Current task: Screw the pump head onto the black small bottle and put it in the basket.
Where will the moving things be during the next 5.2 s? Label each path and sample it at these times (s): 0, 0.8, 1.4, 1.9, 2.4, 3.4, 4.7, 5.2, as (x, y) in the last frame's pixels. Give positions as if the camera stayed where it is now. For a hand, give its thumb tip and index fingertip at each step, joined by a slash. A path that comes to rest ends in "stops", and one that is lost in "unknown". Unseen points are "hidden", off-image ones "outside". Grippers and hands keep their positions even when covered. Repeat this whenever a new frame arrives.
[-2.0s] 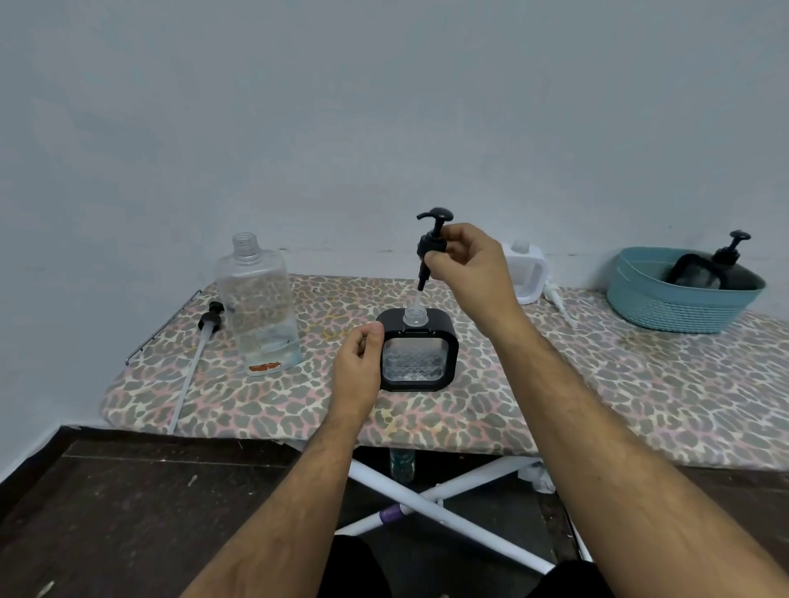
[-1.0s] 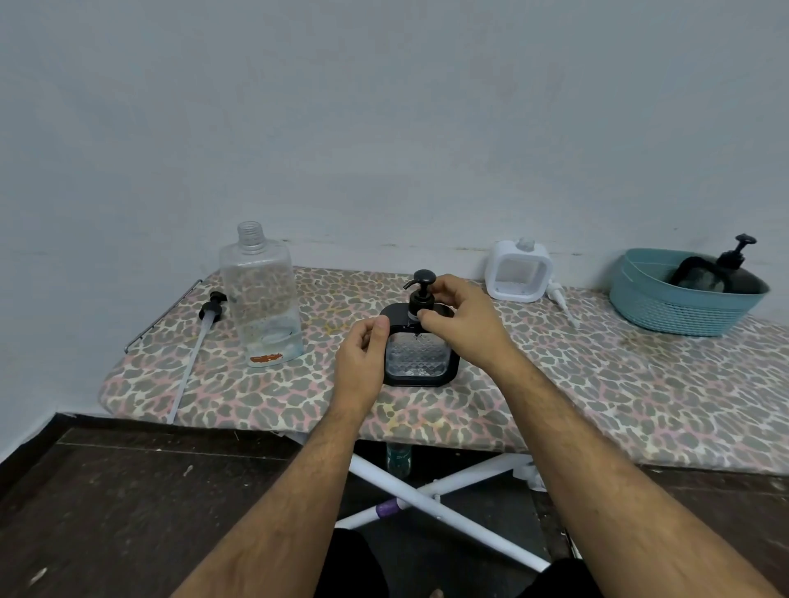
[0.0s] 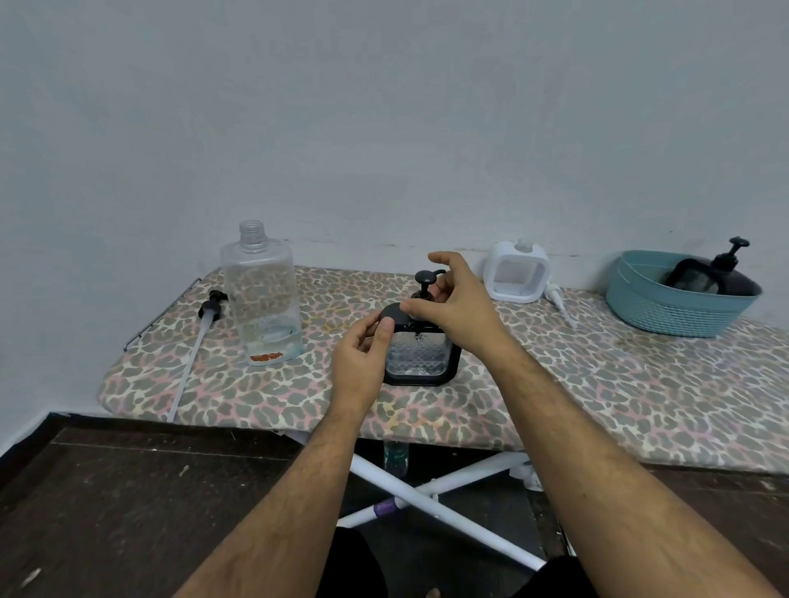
right hand: (400, 302)/(428, 255) (407, 299)/(425, 251) (394, 298)/(420, 262) (410, 303)/(425, 257) (421, 311)/(417, 295) (417, 313)/(407, 300) (403, 298)/(423, 296) (410, 311)/(413, 298)

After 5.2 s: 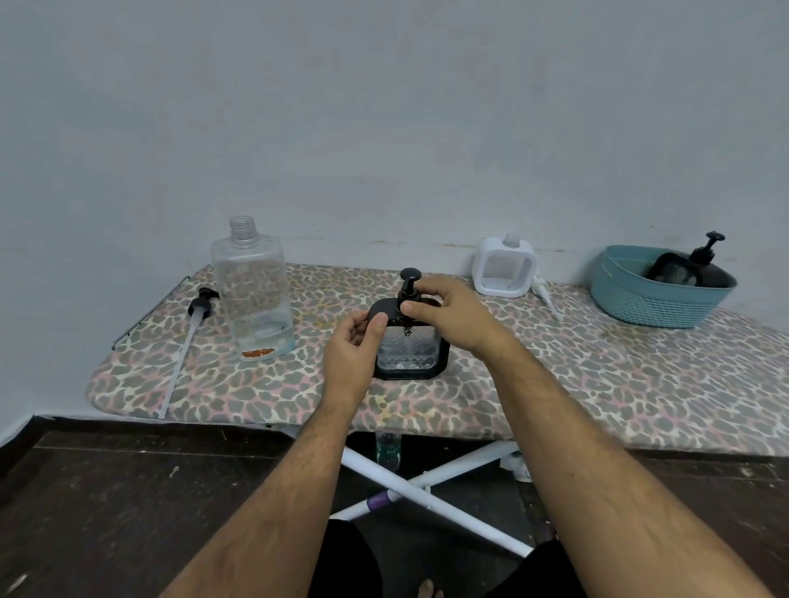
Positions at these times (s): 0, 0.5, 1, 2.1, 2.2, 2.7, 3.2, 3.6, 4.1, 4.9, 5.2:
black pump head: (408, 291) (411, 290) (412, 292) (462, 273) (484, 265) (598, 225) (686, 200) (691, 209) (686, 234) (681, 250) (678, 249)
small black square bottle: (409, 342) (402, 344) (410, 342) (457, 322) (478, 314) (583, 274) (666, 245) (680, 251) (669, 270) (659, 279) (659, 277)
left hand: (380, 313)/(375, 312) (382, 317)/(376, 314) (385, 312)/(375, 314) (430, 294)/(431, 306) (451, 284)/(456, 299) (560, 240)/(560, 260) (641, 207)/(638, 229) (657, 207)/(660, 229) (663, 234)/(659, 256) (655, 253)/(657, 268) (655, 246)/(648, 251)
right hand: (401, 305)/(403, 293) (399, 293)/(414, 283) (404, 306)/(405, 296) (484, 333)/(485, 304) (505, 326)/(506, 299) (609, 283)/(617, 263) (690, 251)/(704, 238) (695, 252)/(716, 247) (674, 274)/(699, 269) (673, 272)/(689, 273) (674, 271)/(687, 276)

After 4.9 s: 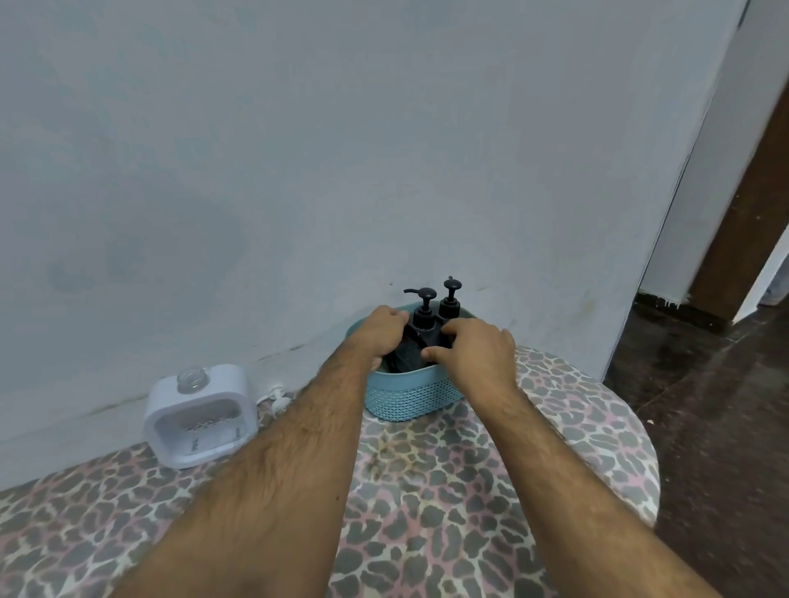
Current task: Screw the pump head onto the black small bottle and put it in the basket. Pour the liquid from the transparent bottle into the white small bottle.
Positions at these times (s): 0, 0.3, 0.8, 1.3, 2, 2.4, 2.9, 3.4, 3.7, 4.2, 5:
small white square bottle: (201, 417) (201, 417) (201, 417) (201, 417) (201, 417) (201, 417) (201, 417) (200, 416) (191, 428) (62, 568) outside
left hand: (404, 314)/(414, 329) (400, 308)/(397, 313) (395, 324)/(397, 337) (368, 376)/(350, 336) outside/(89, 522) outside (65, 508)/(74, 466) (124, 407)/(172, 407) (110, 416)/(169, 413) outside outside
right hand: (422, 344)/(439, 336) (423, 342)/(438, 342) (423, 345)/(438, 350) (418, 359)/(435, 333) outside/(242, 468) outside/(137, 562) (156, 486)/(221, 416) (197, 399)/(238, 376) (197, 417)/(215, 400) (48, 578)/(106, 491) outside

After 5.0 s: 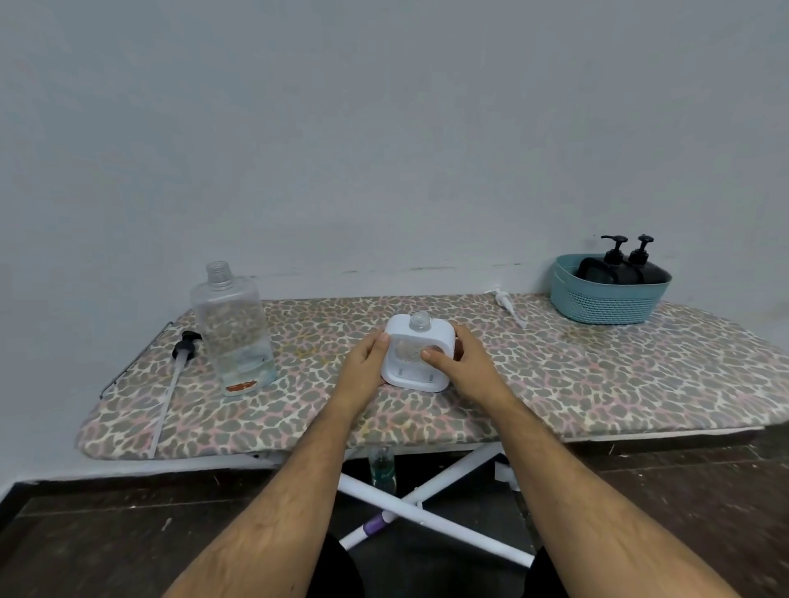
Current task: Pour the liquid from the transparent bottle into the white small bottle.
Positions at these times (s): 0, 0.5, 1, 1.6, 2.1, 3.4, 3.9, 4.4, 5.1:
small white square bottle: (418, 353) (418, 353) (422, 351) (422, 352) (434, 349) stops
large transparent bottle: (233, 333) (233, 333) (233, 333) (253, 330) (330, 338) (359, 334) (357, 332) (356, 327) (357, 321)
left hand: (384, 334)/(395, 331) (299, 337)/(291, 333) (256, 340)/(194, 317) (277, 344)/(243, 320) (348, 356)/(327, 305) (375, 348)/(371, 288) (374, 346)/(371, 287) (373, 342)/(372, 284) (374, 338)/(374, 280)
right hand: (421, 351)/(435, 327) (419, 356)/(439, 334) (418, 360)/(442, 340) (418, 364)/(442, 336) (429, 359)/(455, 345) (434, 358)/(463, 329) stops

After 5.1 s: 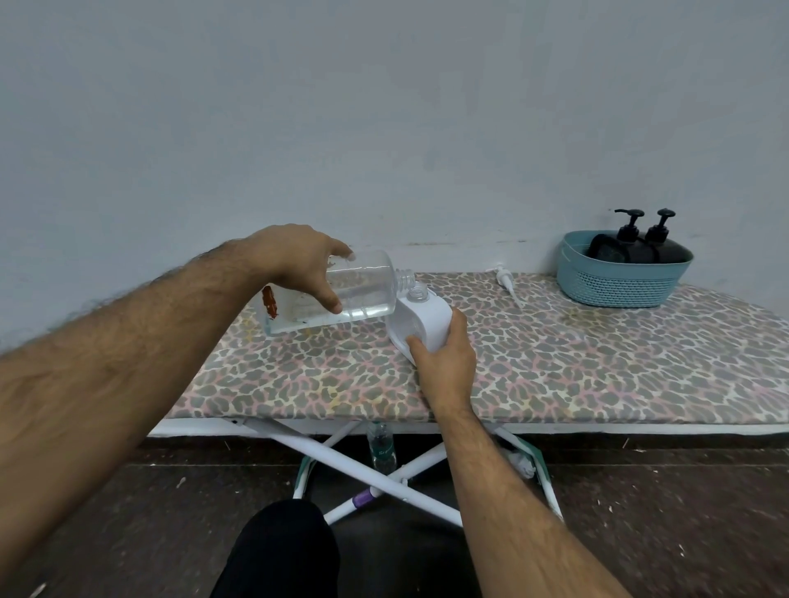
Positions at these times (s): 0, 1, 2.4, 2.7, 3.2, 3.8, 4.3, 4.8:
large transparent bottle: (330, 292) (330, 282) (332, 276) (332, 276) (333, 274) stops
left hand: (344, 309)/(352, 251) (341, 303)/(354, 244) (338, 299)/(355, 241) (339, 298)/(356, 240) (337, 295)/(355, 239) (338, 292)/(358, 238) stops

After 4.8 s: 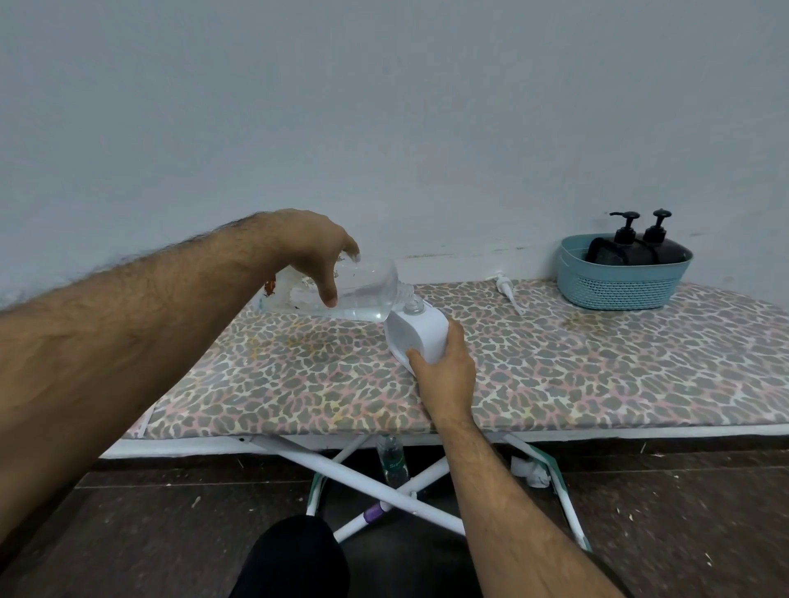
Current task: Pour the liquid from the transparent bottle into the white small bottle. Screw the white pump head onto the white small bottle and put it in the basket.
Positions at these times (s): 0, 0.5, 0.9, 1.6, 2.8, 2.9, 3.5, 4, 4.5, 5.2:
large transparent bottle: (333, 287) (334, 286) (335, 283) (327, 295) (250, 311) (242, 313) (223, 321) stops
left hand: (336, 304)/(355, 254) (335, 301)/(357, 250) (335, 301)/(358, 250) (337, 317)/(350, 262) (261, 324)/(241, 294) (252, 325)/(228, 294) (242, 331)/(208, 300) (243, 342)/(182, 334) (360, 341)/(342, 317) (415, 340)/(396, 304)
right hand: (410, 344)/(442, 316) (410, 345)/(441, 316) (410, 345)/(440, 317) (411, 345)/(441, 317) (408, 346)/(439, 316) (409, 347)/(440, 318) (410, 348)/(440, 318) (410, 348)/(441, 317) (412, 347)/(441, 316) (428, 350)/(449, 300)

